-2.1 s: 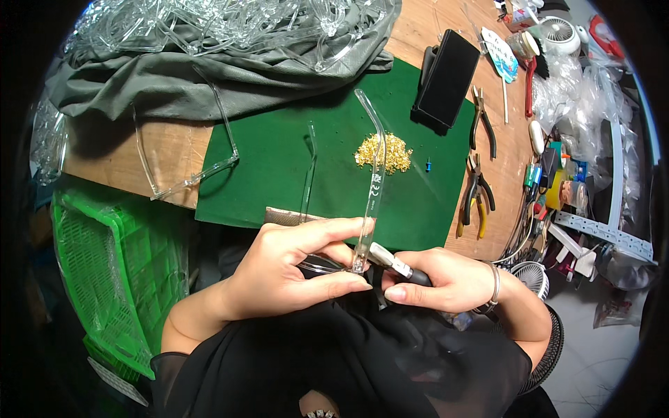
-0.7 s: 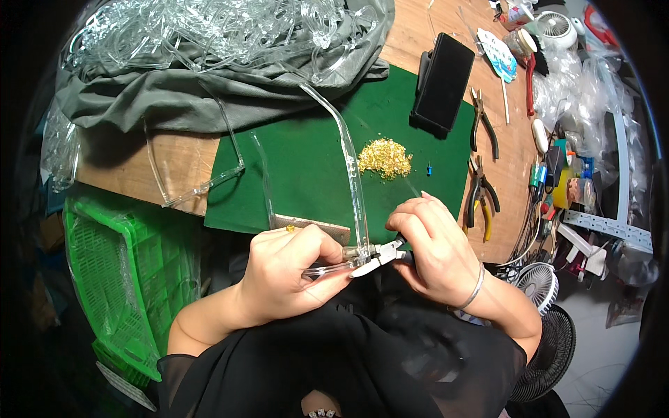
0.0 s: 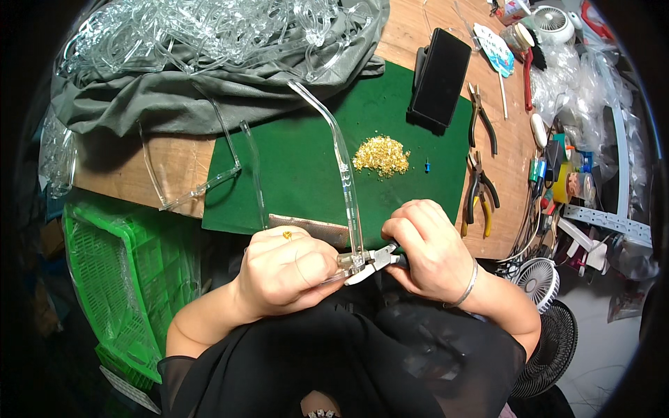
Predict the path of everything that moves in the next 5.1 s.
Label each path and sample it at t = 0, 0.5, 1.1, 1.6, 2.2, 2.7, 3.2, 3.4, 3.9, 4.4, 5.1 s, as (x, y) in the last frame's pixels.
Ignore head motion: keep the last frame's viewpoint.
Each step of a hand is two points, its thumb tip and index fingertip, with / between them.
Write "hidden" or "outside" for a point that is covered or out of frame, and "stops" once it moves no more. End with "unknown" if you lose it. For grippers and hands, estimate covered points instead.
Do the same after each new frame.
black-handled pliers with white jaw pads: (384, 258) (384, 252) (383, 248) (380, 243) (410, 189) (418, 210) (395, 203) (392, 215) (388, 226) (366, 208) (382, 180)
clear plastic eyeglass frame: (334, 259) (335, 253) (336, 256) (333, 244) (290, 274) (193, 269) (197, 180) (207, 185) stops
clear plastic eyeglass frame: hidden hidden hidden hidden hidden hidden hidden hidden (340, 22) (298, 118) (294, 179)
left hand: (342, 269)/(329, 267) (347, 264)/(326, 262) (345, 262)/(324, 261) (347, 257)/(329, 249) (312, 228)/(316, 205) (122, 202)/(158, 225) (242, 176)/(227, 163) (267, 151)/(251, 131) (323, 48)/(319, 31) (250, 136)/(302, 73) (334, 265)/(324, 184)
right hand: (388, 261)/(389, 233) (383, 258)/(384, 233) (385, 251)/(382, 218) (379, 247)/(380, 226) (384, 206)/(386, 199) (392, 228)/(391, 205) (376, 215)/(382, 210) (371, 219)/(379, 214) (369, 225)/(377, 218) (385, 219)/(379, 182) (387, 190)/(387, 181)

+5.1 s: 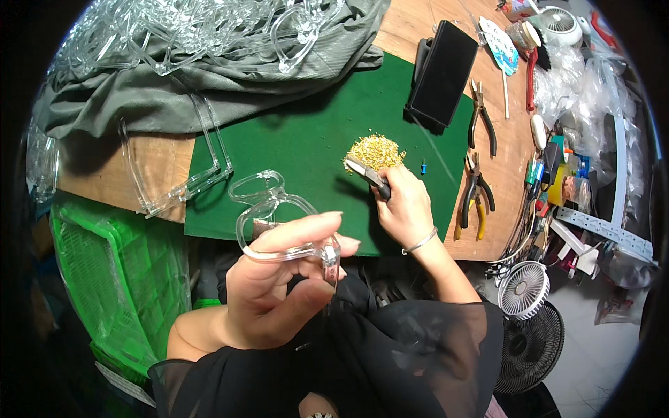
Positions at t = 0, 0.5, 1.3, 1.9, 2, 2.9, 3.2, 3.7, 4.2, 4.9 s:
black-handled pliers with white jaw pads: (374, 180) (378, 190) (416, 299) (429, 306) (430, 305) (422, 322) (422, 315) (432, 320) (422, 317) (430, 319)
clear plastic eyeglass frame: (276, 199) (264, 195) (299, 210) (304, 221) (304, 220) (308, 226) (307, 226) (315, 224) (307, 228) (314, 229)
left hand: (321, 294)/(311, 204) (330, 290)/(298, 183) (357, 301)/(354, 207) (361, 315)/(365, 224) (360, 316)/(366, 225) (358, 323)/(369, 234) (358, 323)/(367, 235) (360, 326)/(371, 239) stops
right hand: (379, 191)/(380, 181) (379, 200)/(380, 189) (361, 266)/(375, 262) (358, 283)/(375, 269) (359, 285)/(376, 271) (358, 285)/(376, 278) (357, 285)/(374, 279) (360, 287)/(381, 280) stops

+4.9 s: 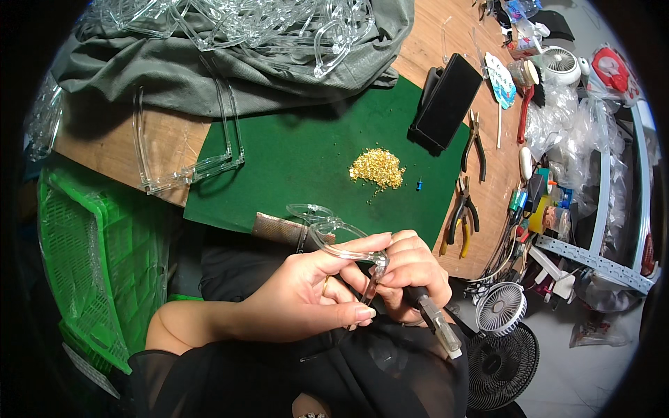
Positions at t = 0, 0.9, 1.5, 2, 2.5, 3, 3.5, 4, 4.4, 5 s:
black-handled pliers with white jaw pads: (430, 311) (426, 314) (424, 316) (428, 313) (387, 294) (384, 289) (398, 262) (383, 216) (367, 197) (427, 296)
clear plastic eyeglass frame: (327, 224) (323, 218) (324, 219) (328, 217) (327, 219) (324, 220) (316, 221) (308, 200) (304, 201) (324, 210)
left hand: (360, 320)/(376, 240) (362, 318)/(373, 237) (359, 319)/(373, 239) (356, 317)/(373, 238) (355, 306)/(370, 234) (360, 295)/(366, 230) (355, 282)/(356, 215) (344, 281)/(338, 203) (335, 283)/(322, 200) (365, 299)/(374, 224)
right hand: (364, 285)/(383, 277) (365, 282)/(381, 277) (362, 284)/(380, 279) (369, 290)/(384, 278) (370, 314)/(370, 303) (367, 309)/(385, 301) (384, 281)/(389, 258) (381, 228)/(386, 209) (371, 209)/(374, 199) (368, 273)/(385, 265)

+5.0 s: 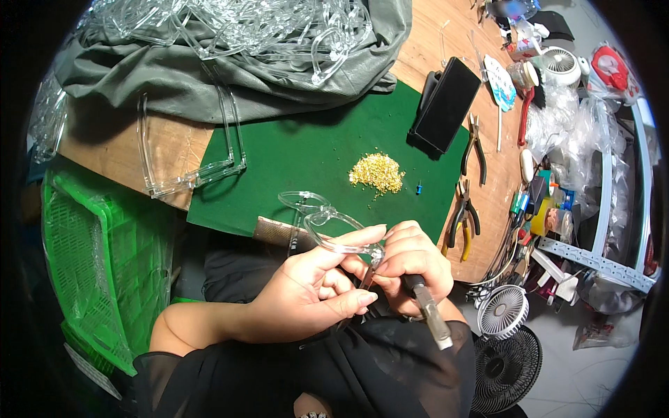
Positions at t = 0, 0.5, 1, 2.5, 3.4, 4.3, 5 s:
black-handled pliers with white jaw pads: (423, 298) (428, 304) (426, 304) (382, 284) (386, 295) (377, 281) (392, 222)
clear plastic eyeglass frame: (322, 214) (318, 221) (323, 224) (322, 217) (345, 207) (340, 195) (310, 176)
left hand: (363, 301)/(371, 227) (358, 317)/(373, 241) (360, 315)/(374, 241) (349, 308)/(367, 251) (368, 315)/(385, 284) (368, 300)/(373, 251) (341, 273)/(359, 237)
right hand: (365, 275)/(381, 267) (363, 292)/(378, 276) (365, 292)/(378, 279) (378, 291)/(382, 268) (378, 282)/(384, 271) (368, 276)/(379, 259) (392, 232)/(396, 212)

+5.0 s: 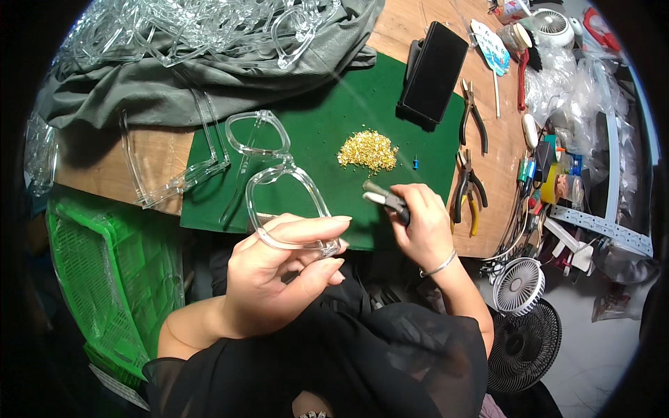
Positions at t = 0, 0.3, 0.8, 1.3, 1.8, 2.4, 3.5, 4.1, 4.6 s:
black-handled pliers with white jaw pads: (392, 203) (375, 184) (370, 176) (399, 293) (410, 296) (401, 268) (386, 268) (372, 266) (371, 260)
clear plastic eyeglass frame: (285, 163) (287, 163) (325, 156) (326, 164) (341, 170) (358, 178) (409, 226) (397, 213) (373, 195)
left hand: (331, 264)/(343, 224) (328, 291)/(332, 262) (338, 254)/(269, 148) (338, 269)/(281, 168) (339, 274)/(291, 168) (349, 286)/(281, 169) (369, 299)/(358, 252) (368, 290)/(336, 237) (374, 288)/(300, 210)
right hand: (392, 214)/(394, 192) (375, 195)/(378, 185) (370, 189)/(376, 182) (340, 267)/(353, 260) (338, 275)/(353, 265) (380, 258)/(382, 234) (384, 248)/(381, 235) (372, 255)/(366, 235) (379, 258)/(364, 228)

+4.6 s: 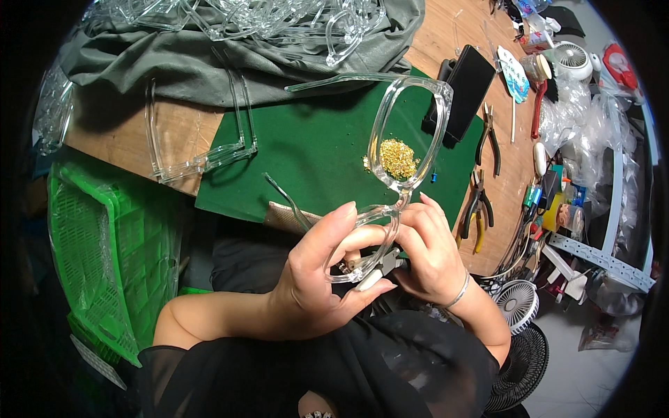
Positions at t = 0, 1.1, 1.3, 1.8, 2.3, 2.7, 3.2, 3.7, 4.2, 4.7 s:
black-handled pliers with white jaw pads: (388, 262) (382, 267) (389, 249) (395, 269) (394, 268) (388, 260) (395, 189) (390, 191) (433, 278) (442, 288)
clear plastic eyeglass frame: (401, 199) (412, 221) (370, 160) (362, 162) (356, 164) (359, 154) (343, 152) (377, 158) (376, 166) (393, 179)
left hand: (391, 288)/(348, 201) (381, 281)/(367, 233) (377, 273)/(321, 164) (365, 270)/(319, 152) (366, 264)/(320, 153) (365, 256)/(315, 148) (335, 254)/(278, 140) (372, 270)/(323, 142) (365, 271)/(331, 168) (375, 277)/(349, 179)
right hand: (393, 261)/(386, 230) (386, 244)/(392, 234) (384, 258)/(389, 227) (379, 293)/(375, 282) (386, 300)/(389, 282) (378, 283)/(390, 258) (393, 201)/(398, 191) (389, 201)/(396, 193) (371, 265)/(380, 256) (374, 277)/(386, 265)

